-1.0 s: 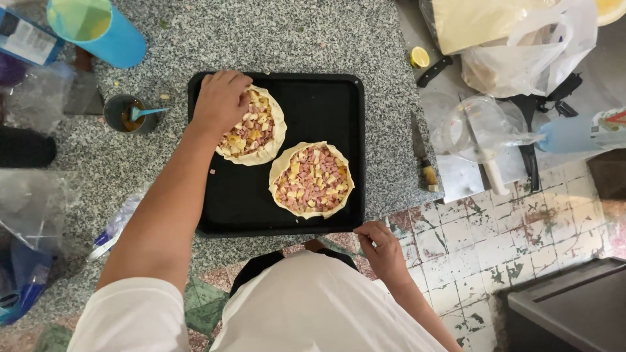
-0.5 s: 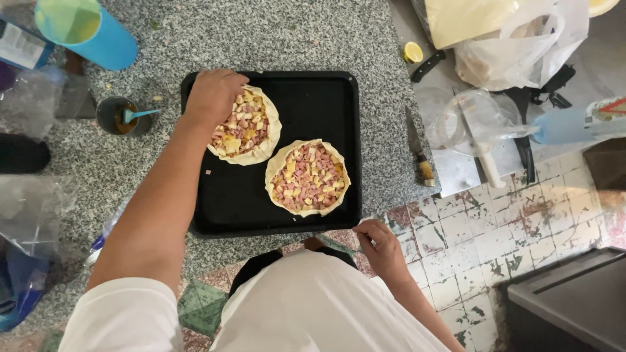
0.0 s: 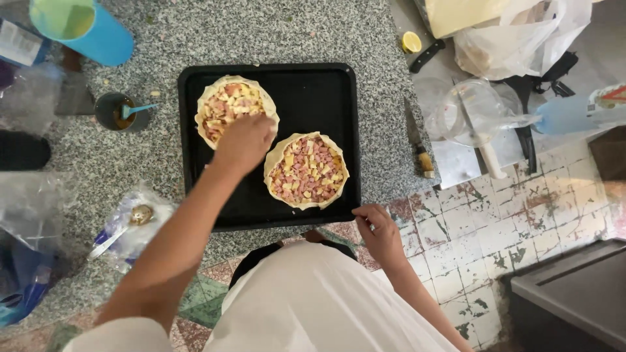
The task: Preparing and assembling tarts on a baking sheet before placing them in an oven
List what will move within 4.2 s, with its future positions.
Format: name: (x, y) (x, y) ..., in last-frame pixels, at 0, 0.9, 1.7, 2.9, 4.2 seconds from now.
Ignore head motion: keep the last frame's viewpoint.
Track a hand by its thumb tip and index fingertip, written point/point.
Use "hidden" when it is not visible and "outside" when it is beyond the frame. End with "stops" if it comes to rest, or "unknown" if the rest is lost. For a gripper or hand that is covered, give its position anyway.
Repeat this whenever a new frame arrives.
black baking tray with two tarts: (270, 146) (270, 146) (270, 146) (272, 148) (281, 180)
left hand: (273, 133)/(273, 128) (271, 171)/(262, 159) (277, 161)/(275, 151) (188, 192)/(175, 181) (152, 283)/(159, 277)
right hand: (359, 216)/(354, 211) (359, 214)/(355, 209) (362, 216)/(358, 213) (356, 217)/(357, 203) (296, 250)/(298, 237)

